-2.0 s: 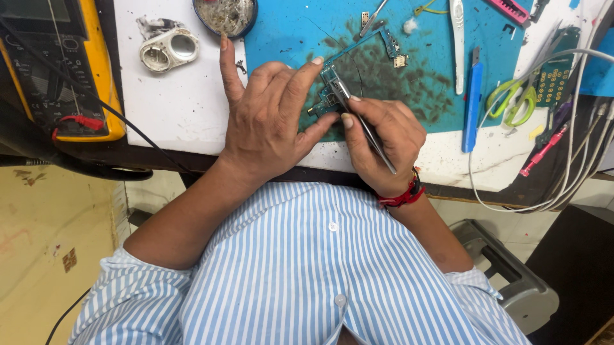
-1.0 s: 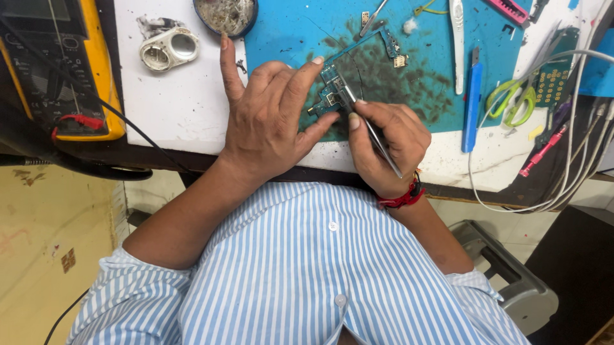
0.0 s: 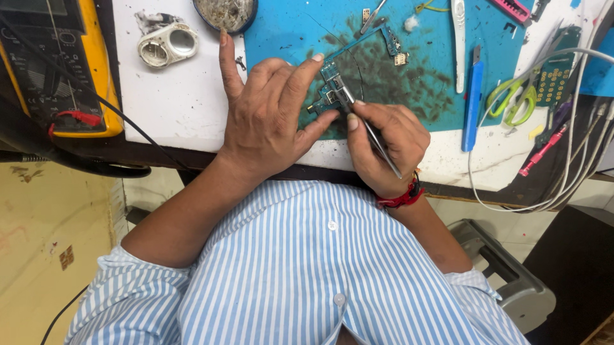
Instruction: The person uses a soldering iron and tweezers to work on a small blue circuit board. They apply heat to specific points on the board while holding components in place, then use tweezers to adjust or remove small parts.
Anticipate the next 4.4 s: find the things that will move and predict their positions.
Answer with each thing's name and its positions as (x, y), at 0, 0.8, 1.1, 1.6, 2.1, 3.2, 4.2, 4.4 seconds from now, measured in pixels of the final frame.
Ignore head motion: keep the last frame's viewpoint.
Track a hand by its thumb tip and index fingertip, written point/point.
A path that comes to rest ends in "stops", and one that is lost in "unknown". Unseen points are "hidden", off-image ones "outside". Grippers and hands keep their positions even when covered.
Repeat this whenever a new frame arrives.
metal tweezers: (368, 127) (368, 130) (368, 129) (368, 127) (368, 126) (369, 128) (388, 129) (393, 129)
left hand: (332, 116)/(310, 58) (331, 116)/(309, 59) (332, 116)/(309, 59) (333, 117)/(310, 59) (333, 116)/(310, 59) (334, 116)/(312, 58) (331, 115)/(325, 115) (331, 117)/(323, 116)
right hand: (354, 116)/(360, 105) (354, 117)/(358, 107) (355, 116)/(358, 106) (354, 116)/(359, 105) (354, 114)/(358, 102) (354, 115)/(358, 104) (376, 125)/(385, 111) (384, 121)/(394, 110)

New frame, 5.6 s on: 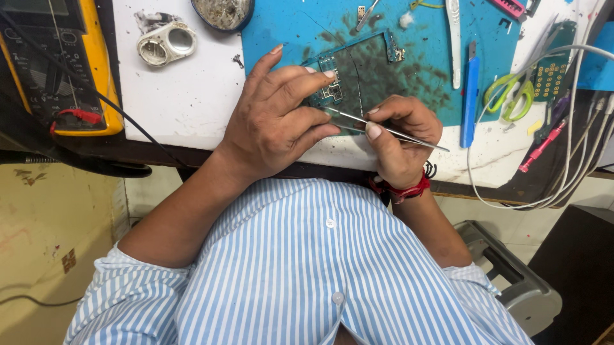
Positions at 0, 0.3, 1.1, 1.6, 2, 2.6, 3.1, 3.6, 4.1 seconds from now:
metal tweezers: (386, 130) (416, 108) (400, 98) (377, 112) (377, 109) (372, 113) (372, 106) stops
small blue circuit board: (331, 82) (332, 81) (332, 79) (321, 73) stops
left hand: (339, 135)/(321, 121) (342, 141)/(302, 121) (343, 114)/(322, 42) (330, 104)/(320, 46) (318, 96)/(315, 51) stops
right hand: (373, 124)/(377, 118) (417, 105)/(419, 90) (383, 99)/(402, 75) (361, 101)/(366, 92) (355, 98)/(359, 87) (352, 99)/(353, 88) (350, 98)/(353, 87) stops

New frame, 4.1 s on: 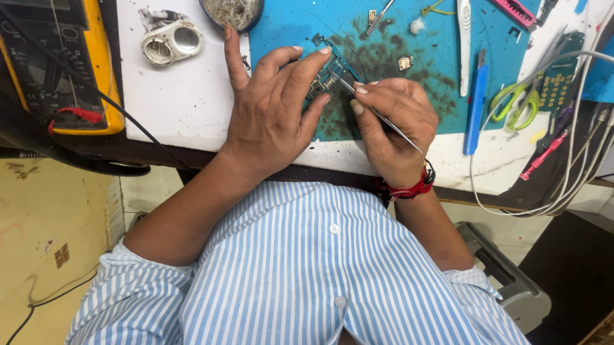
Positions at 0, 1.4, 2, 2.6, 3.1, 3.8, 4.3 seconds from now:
metal tweezers: (378, 113) (379, 113) (383, 110) (382, 113) (378, 115) (387, 114) (391, 120)
right hand: (355, 101)/(361, 89) (357, 103)/(362, 92) (362, 101)/(366, 90) (361, 102)/(366, 93) (356, 104)/(360, 95) (366, 102)/(369, 94) (371, 103)/(374, 96)

